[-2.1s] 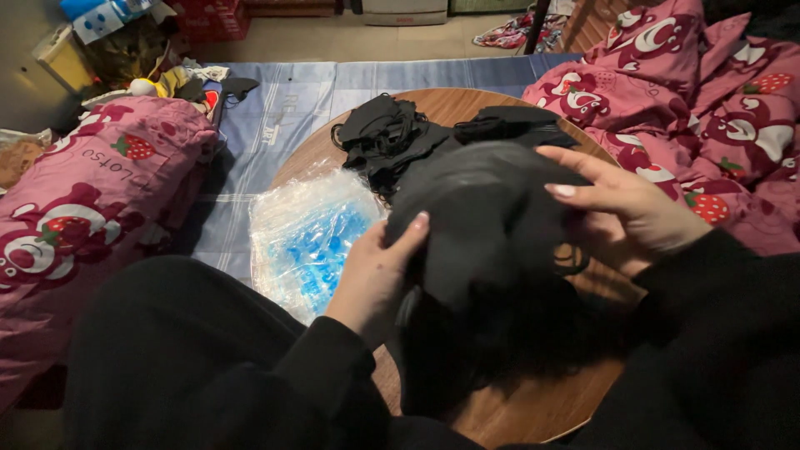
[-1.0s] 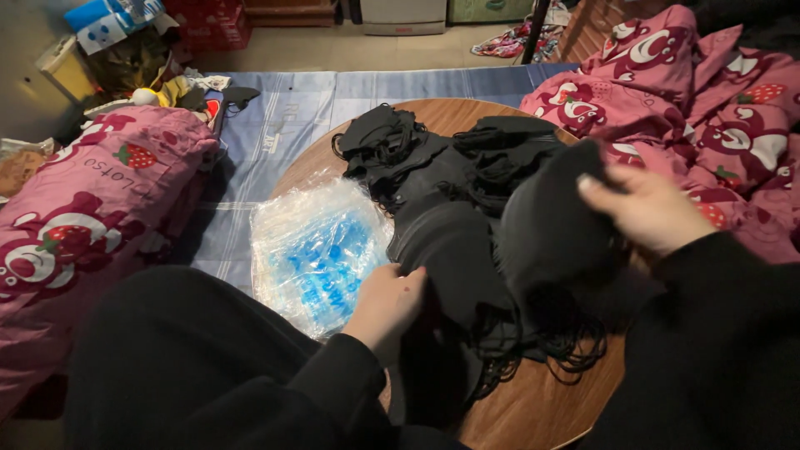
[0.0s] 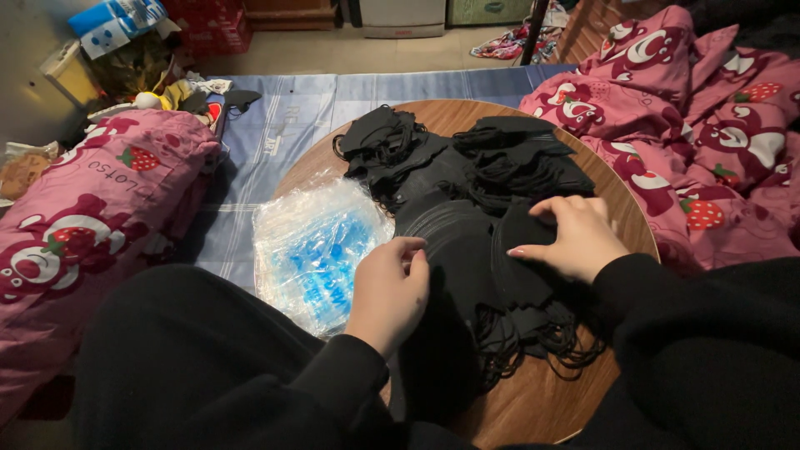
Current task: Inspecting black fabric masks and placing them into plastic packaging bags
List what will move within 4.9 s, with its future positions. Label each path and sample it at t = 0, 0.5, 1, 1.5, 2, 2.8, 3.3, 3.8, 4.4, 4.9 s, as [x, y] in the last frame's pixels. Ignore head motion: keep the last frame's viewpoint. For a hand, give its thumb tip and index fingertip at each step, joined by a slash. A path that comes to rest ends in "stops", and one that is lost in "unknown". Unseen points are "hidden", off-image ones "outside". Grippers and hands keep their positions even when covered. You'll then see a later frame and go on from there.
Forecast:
small bunch of black masks: [528, 244] [507, 257] [458, 252] [437, 244] [433, 247] [469, 259] [471, 261] [471, 263] [471, 264] [431, 244]
left hand: [421, 252]/[423, 243] [436, 248]/[436, 248] [449, 231]/[460, 257] [431, 223]/[445, 250] [430, 224]/[447, 256] [486, 247]/[486, 285] [476, 250]/[480, 291] [476, 248]/[482, 291] [474, 256]/[475, 294] [421, 228]/[433, 262]
right hand: [514, 256]/[532, 214] [512, 223]/[529, 215] [485, 229]/[490, 214] [519, 253]/[538, 213] [526, 241]/[548, 227] [474, 226]/[471, 199] [471, 230]/[467, 203] [470, 233]/[468, 210] [469, 237]/[470, 214] [504, 238]/[517, 235]

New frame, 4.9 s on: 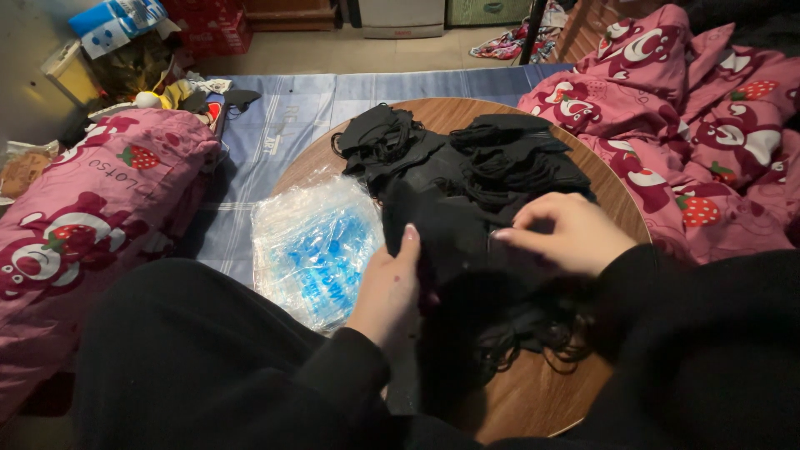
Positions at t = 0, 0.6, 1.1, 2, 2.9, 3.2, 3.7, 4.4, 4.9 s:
small bunch of black masks: [428, 240] [434, 241] [430, 240] [467, 254] [457, 263] [458, 254] [423, 239] [432, 241] [431, 242]
black fabric mask: hidden [523, 235] [539, 218] [477, 254] hidden hidden hidden hidden hidden
black fabric mask: hidden hidden hidden hidden hidden hidden [520, 240] [524, 236] [539, 215]
left hand: [418, 224]/[430, 259] [419, 227]/[432, 254] [417, 226]/[432, 255] [467, 240]/[472, 280] [476, 266]/[467, 300] [433, 224]/[446, 274] [401, 212]/[431, 266] [406, 217]/[429, 261] [409, 217]/[438, 262]
right hand: [501, 235]/[514, 232] [519, 248]/[538, 209] [562, 174]/[559, 175] [469, 221]/[463, 198] [450, 243]/[434, 217] [472, 246]/[464, 203] [514, 250]/[532, 204] [514, 252]/[545, 204] [557, 173]/[550, 165]

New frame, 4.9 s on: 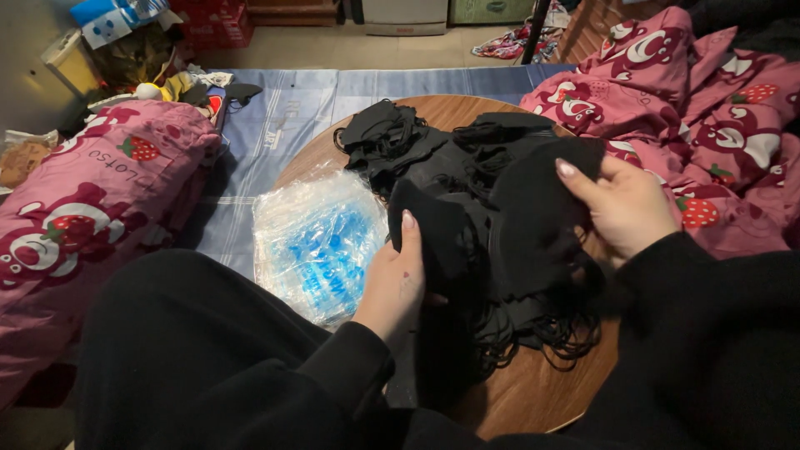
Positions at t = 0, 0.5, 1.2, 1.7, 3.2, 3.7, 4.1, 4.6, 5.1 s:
small bunch of black masks: [432, 238] [471, 252] [475, 260] [464, 251] [419, 232] [438, 236] stops
black fabric mask: [540, 212] [481, 252] hidden hidden hidden hidden hidden hidden hidden
left hand: [411, 211]/[439, 257] [477, 219]/[484, 279] [484, 243]/[481, 288] [469, 254]/[464, 278] [412, 207]/[422, 252] [430, 254]/[434, 230] [429, 254]/[431, 229] [431, 258]/[434, 231] [430, 231]/[435, 242]
right hand: [559, 171]/[552, 163] [479, 214]/[473, 191] [476, 222]/[470, 207] [459, 226]/[465, 204] [501, 232]/[516, 204] [512, 246]/[536, 207] [513, 248]/[535, 212] [511, 245]/[533, 198] [519, 229]/[540, 210]

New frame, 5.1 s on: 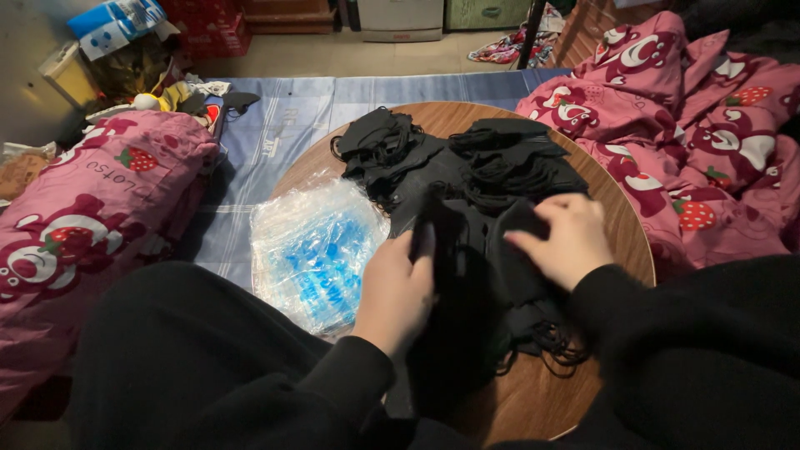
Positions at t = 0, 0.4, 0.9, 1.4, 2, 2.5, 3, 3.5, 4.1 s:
small bunch of black masks: [438, 243] [426, 240] [470, 254] [471, 258] [469, 251] [467, 252] [467, 249] [434, 238] [434, 239]
black fabric mask: [522, 245] [505, 223] [479, 254] hidden hidden hidden hidden hidden hidden
left hand: [426, 238]/[432, 249] [439, 215]/[449, 257] [496, 243]/[485, 286] [484, 245]/[479, 293] [453, 280]/[454, 265] [456, 277]/[450, 260] [453, 268]/[451, 264] [412, 218]/[425, 263] [418, 219]/[435, 263]
right hand: [516, 234]/[538, 215] [528, 185]/[532, 179] [481, 220]/[472, 200] [477, 228]/[468, 209] [444, 236]/[457, 207] [440, 240]/[452, 211] [445, 238]/[449, 223] [502, 235]/[513, 217] [518, 249]/[542, 225]

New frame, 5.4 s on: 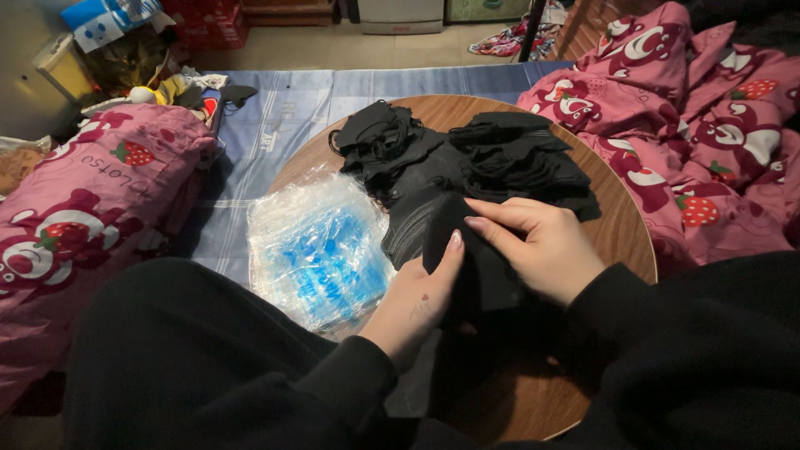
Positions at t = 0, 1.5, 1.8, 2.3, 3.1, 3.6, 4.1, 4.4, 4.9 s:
small bunch of black masks: [470, 255] [466, 247] [466, 247] [414, 231] [416, 232] [427, 235] [467, 253] [467, 256] [460, 266]
black fabric mask: hidden hidden hidden hidden [518, 237] [523, 214] [477, 253] hidden hidden
left hand: [477, 229]/[478, 277] [454, 274]/[452, 261] [453, 272]/[452, 261] [407, 206]/[420, 253] [403, 207]/[424, 260] [423, 208]/[440, 256] [501, 235]/[491, 286] [488, 245]/[480, 287] [474, 270]/[466, 295]
right hand: [476, 221]/[466, 200] [439, 234]/[447, 199] [439, 237]/[446, 202] [487, 234]/[490, 217] [509, 259]/[544, 217] [556, 175]/[555, 169] [477, 223]/[469, 203] [472, 223]/[465, 202] [447, 246]/[436, 208]

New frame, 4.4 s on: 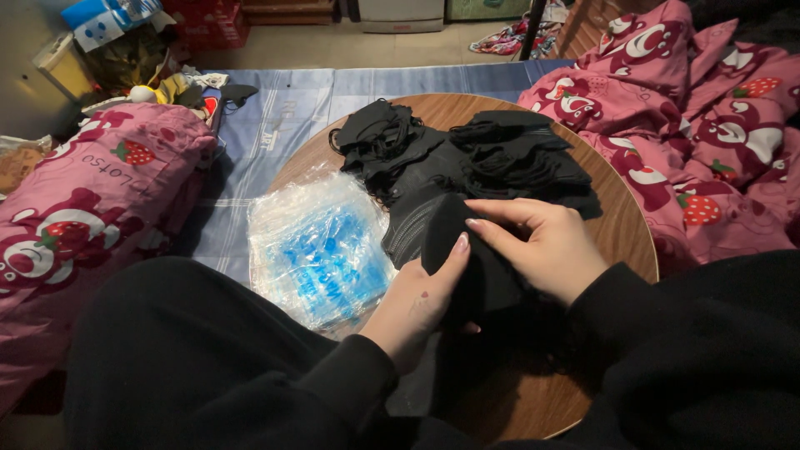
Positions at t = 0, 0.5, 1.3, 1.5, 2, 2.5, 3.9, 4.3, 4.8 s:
small bunch of black masks: [468, 255] [461, 265] [419, 229] [411, 231] [418, 233] [422, 234] [467, 256] [468, 255] [456, 260]
black fabric mask: hidden hidden hidden hidden [517, 238] [525, 238] [478, 256] hidden hidden
left hand: [489, 244]/[481, 286] [475, 269]/[466, 294] [415, 197]/[427, 253] [417, 192]/[429, 255] [418, 197]/[432, 257] [416, 200]/[429, 258] [492, 231]/[488, 282] [474, 240]/[465, 284] [471, 267]/[458, 298]
right hand: [472, 222]/[466, 201] [448, 244]/[437, 206] [493, 235]/[495, 199] [511, 244]/[527, 202] [513, 256]/[533, 211] [532, 221]/[553, 204] [472, 225]/[463, 199] [471, 222]/[470, 186] [449, 248]/[434, 220]

